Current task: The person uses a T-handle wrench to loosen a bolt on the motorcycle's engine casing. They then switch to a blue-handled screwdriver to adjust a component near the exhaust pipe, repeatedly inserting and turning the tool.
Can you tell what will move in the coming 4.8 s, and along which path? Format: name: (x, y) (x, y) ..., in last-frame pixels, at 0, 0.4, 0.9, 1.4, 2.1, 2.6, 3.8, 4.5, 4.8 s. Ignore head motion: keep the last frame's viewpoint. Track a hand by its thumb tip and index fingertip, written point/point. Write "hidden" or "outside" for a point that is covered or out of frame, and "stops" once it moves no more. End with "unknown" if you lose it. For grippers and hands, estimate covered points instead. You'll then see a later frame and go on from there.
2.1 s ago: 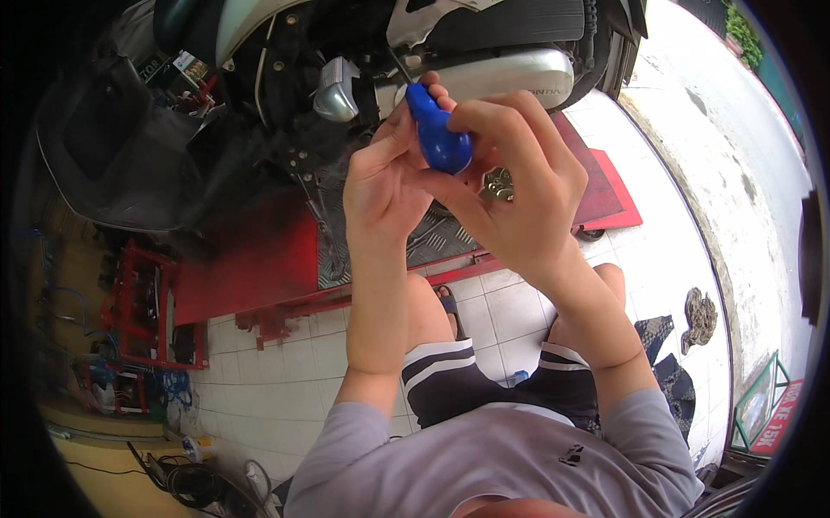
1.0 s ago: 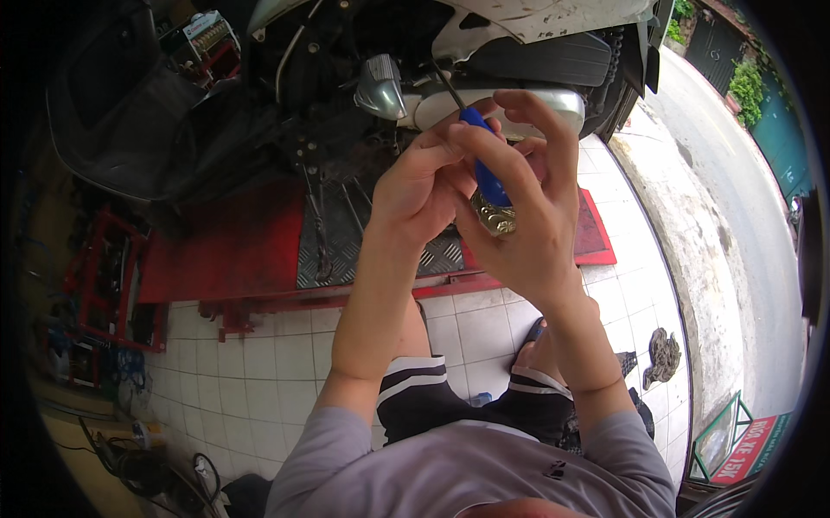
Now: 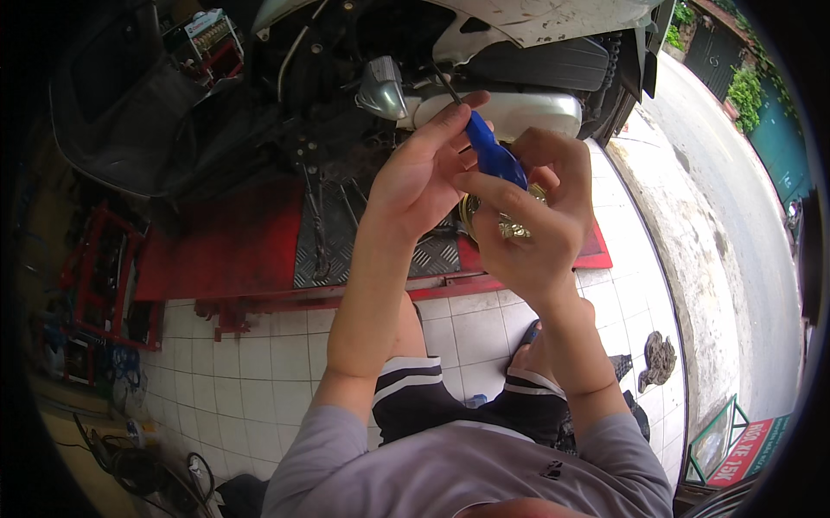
blue-handled screwdriver: (484, 142) (486, 148) (477, 155) (476, 158) (476, 146) (485, 145) (493, 162) (501, 176) (591, 235)
left hand: (449, 117)/(480, 106) (451, 107)/(482, 102) (452, 109)/(481, 107) (451, 112)/(480, 110) (448, 104)/(479, 102) (454, 111)/(476, 101) (463, 128)/(490, 114) (482, 149)/(498, 122) (530, 296)/(539, 283)
right hand: (483, 184)/(487, 153) (486, 200)/(504, 130) (457, 198)/(494, 146) (458, 203)/(491, 155) (475, 196)/(492, 137) (468, 182)/(497, 145) (479, 192)/(513, 169) (497, 219)/(529, 201) (607, 271)/(619, 265)

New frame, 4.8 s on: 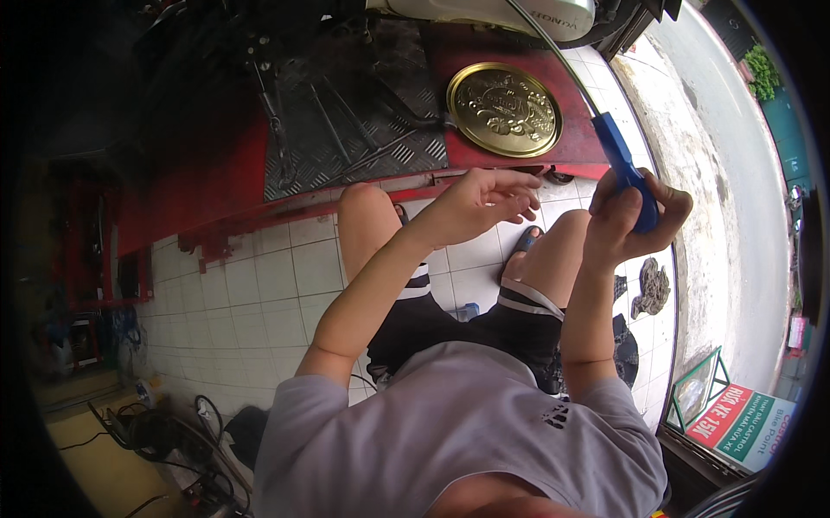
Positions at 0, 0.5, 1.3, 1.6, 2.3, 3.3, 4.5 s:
blue-handled screwdriver: (608, 136) (604, 233) (576, 223) (579, 223) (578, 225) (690, 65) (693, 17)
left hand: (529, 201)/(539, 187) (314, 206)/(311, 201) (290, 184)/(285, 184) (328, 177)/(325, 175) (490, 148)/(486, 153) (510, 138)/(511, 135) (578, 120)/(581, 118)
right hand: (627, 183)/(640, 179) (607, 263)/(596, 235) (591, 249)/(577, 226) (596, 250)/(577, 227) (590, 253)/(576, 226) (690, 86)/(695, 60) (714, 59)/(705, 24)

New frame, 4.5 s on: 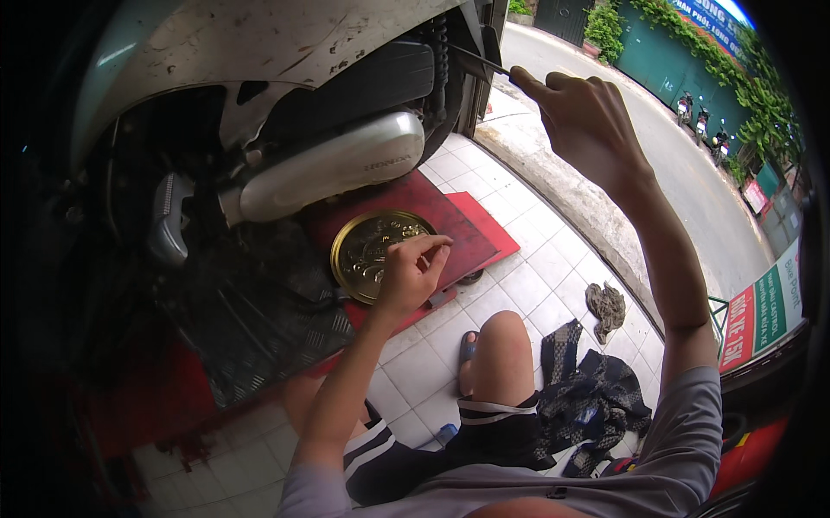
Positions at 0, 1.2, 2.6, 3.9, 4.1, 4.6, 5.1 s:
blue-handled screwdriver: (508, 74) (549, 84) (555, 87) (550, 90) (557, 90) (552, 85) (544, 91)
left hand: (446, 247)/(449, 242) (527, 66)/(547, 73) (527, 59)/(538, 75) (534, 76)/(549, 78) (543, 73)/(554, 76) (536, 74)/(545, 76) (530, 77)/(545, 74)
right hand: (544, 103)/(522, 71) (564, 109)/(575, 86) (577, 107)/(572, 79) (573, 114)/(589, 95) (573, 118)/(581, 95) (574, 113)/(580, 95) (567, 92)/(564, 94)

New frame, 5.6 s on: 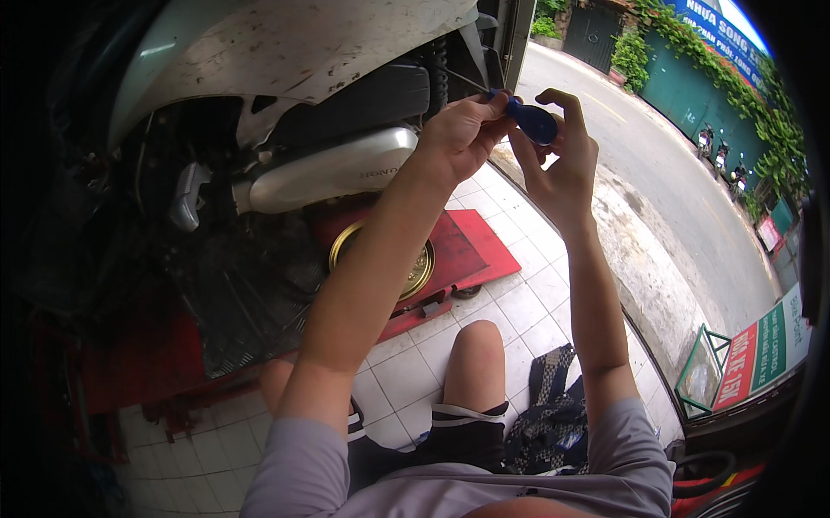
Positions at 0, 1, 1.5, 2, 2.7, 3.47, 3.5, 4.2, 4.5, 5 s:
blue-handled screwdriver: (517, 111) (513, 112) (519, 106) (519, 107) (516, 120) (521, 113) (520, 113) (524, 123) (527, 124) (550, 156)
left hand: (495, 84)/(508, 94) (496, 94)/(506, 102) (497, 91)/(506, 90) (498, 95)/(508, 92) (431, 89)/(412, 58) (434, 82)/(419, 63) (434, 82)/(419, 63) (430, 85)/(414, 55) (428, 88)/(415, 57) (435, 89)/(433, 63)
right hand: (516, 127)/(540, 106) (523, 127)/(524, 114) (528, 131)/(536, 102) (541, 109)/(530, 106) (528, 126)/(519, 122) (537, 121)/(540, 124) (537, 121)/(542, 123) (538, 126)/(545, 121) (539, 120)/(538, 122) (576, 165)/(564, 164)

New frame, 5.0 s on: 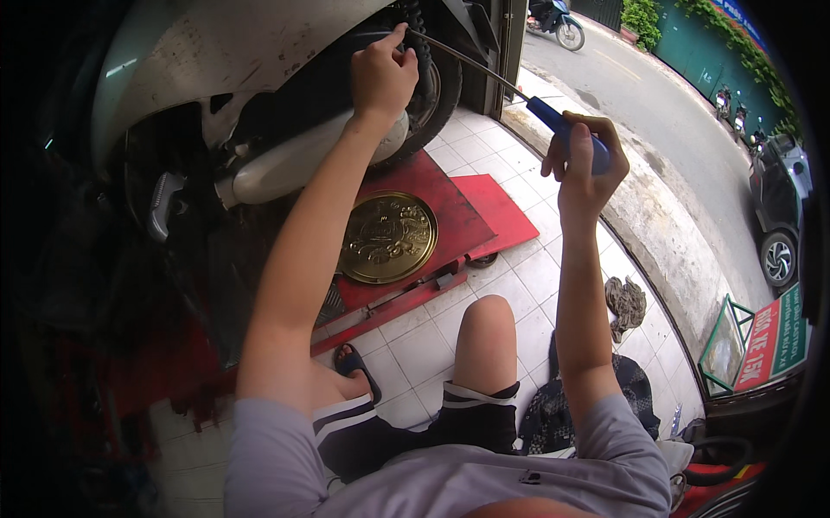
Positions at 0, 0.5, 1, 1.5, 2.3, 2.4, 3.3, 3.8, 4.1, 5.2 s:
blue-handled screwdriver: (543, 113) (492, 211) (521, 187) (499, 140) (405, 132) (407, 131) (416, 127) (392, 133) (408, 126) (407, 76)
left hand: (412, 52)/(406, 25) (396, 250)/(396, 240) (395, 272)/(396, 269) (399, 274)/(400, 270) (405, 284)/(404, 275) (408, 283)/(408, 275) (341, 89)/(313, 52) (343, 74)/(320, 44) (341, 75)/(315, 50) (393, 54)/(410, 57)
right hand: (576, 121)/(562, 121) (512, 188)/(509, 199) (549, 186)/(533, 184) (516, 163)/(508, 135) (391, 148)/(425, 122) (389, 146)/(420, 121) (408, 143)/(436, 122) (386, 163)/(402, 141) (391, 148)/(430, 122) (399, 102)/(428, 61)

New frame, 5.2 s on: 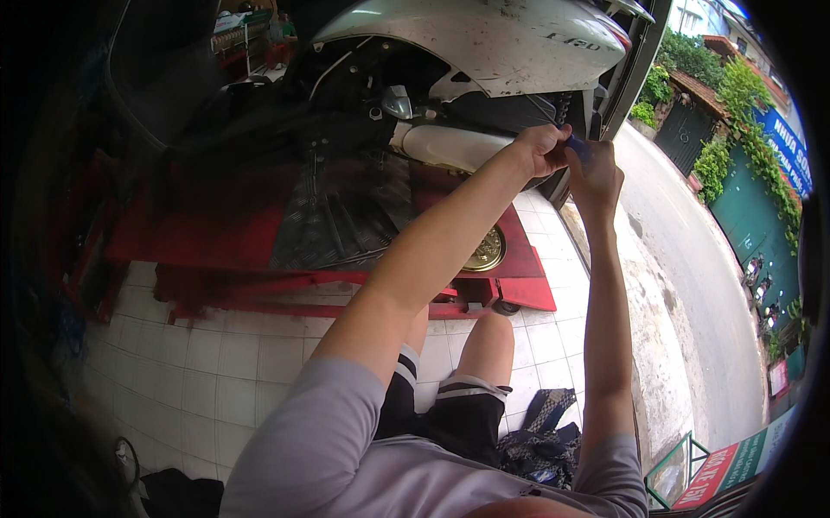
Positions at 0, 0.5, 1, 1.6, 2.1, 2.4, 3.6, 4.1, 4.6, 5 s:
blue-handled screwdriver: (572, 141) (572, 152) (569, 153) (572, 149) (569, 152) (555, 156) (579, 154) (574, 156) (565, 156) (570, 147)
left hand: (566, 126)/(573, 132) (564, 133)/(576, 142) (559, 130)/(568, 135) (564, 137)/(578, 143) (564, 137)/(579, 139) (560, 128)/(566, 141) (569, 139)/(577, 149) (563, 143)/(569, 151) (557, 138)/(562, 149) (562, 130)/(567, 135)
right hand: (569, 151)/(590, 141) (569, 171)/(587, 150) (568, 176)/(585, 149) (576, 176)/(592, 153) (572, 172)/(583, 156) (559, 179)/(555, 160) (586, 176)/(603, 150) (580, 184)/(586, 160) (565, 182)/(582, 163) (578, 170)/(589, 149)

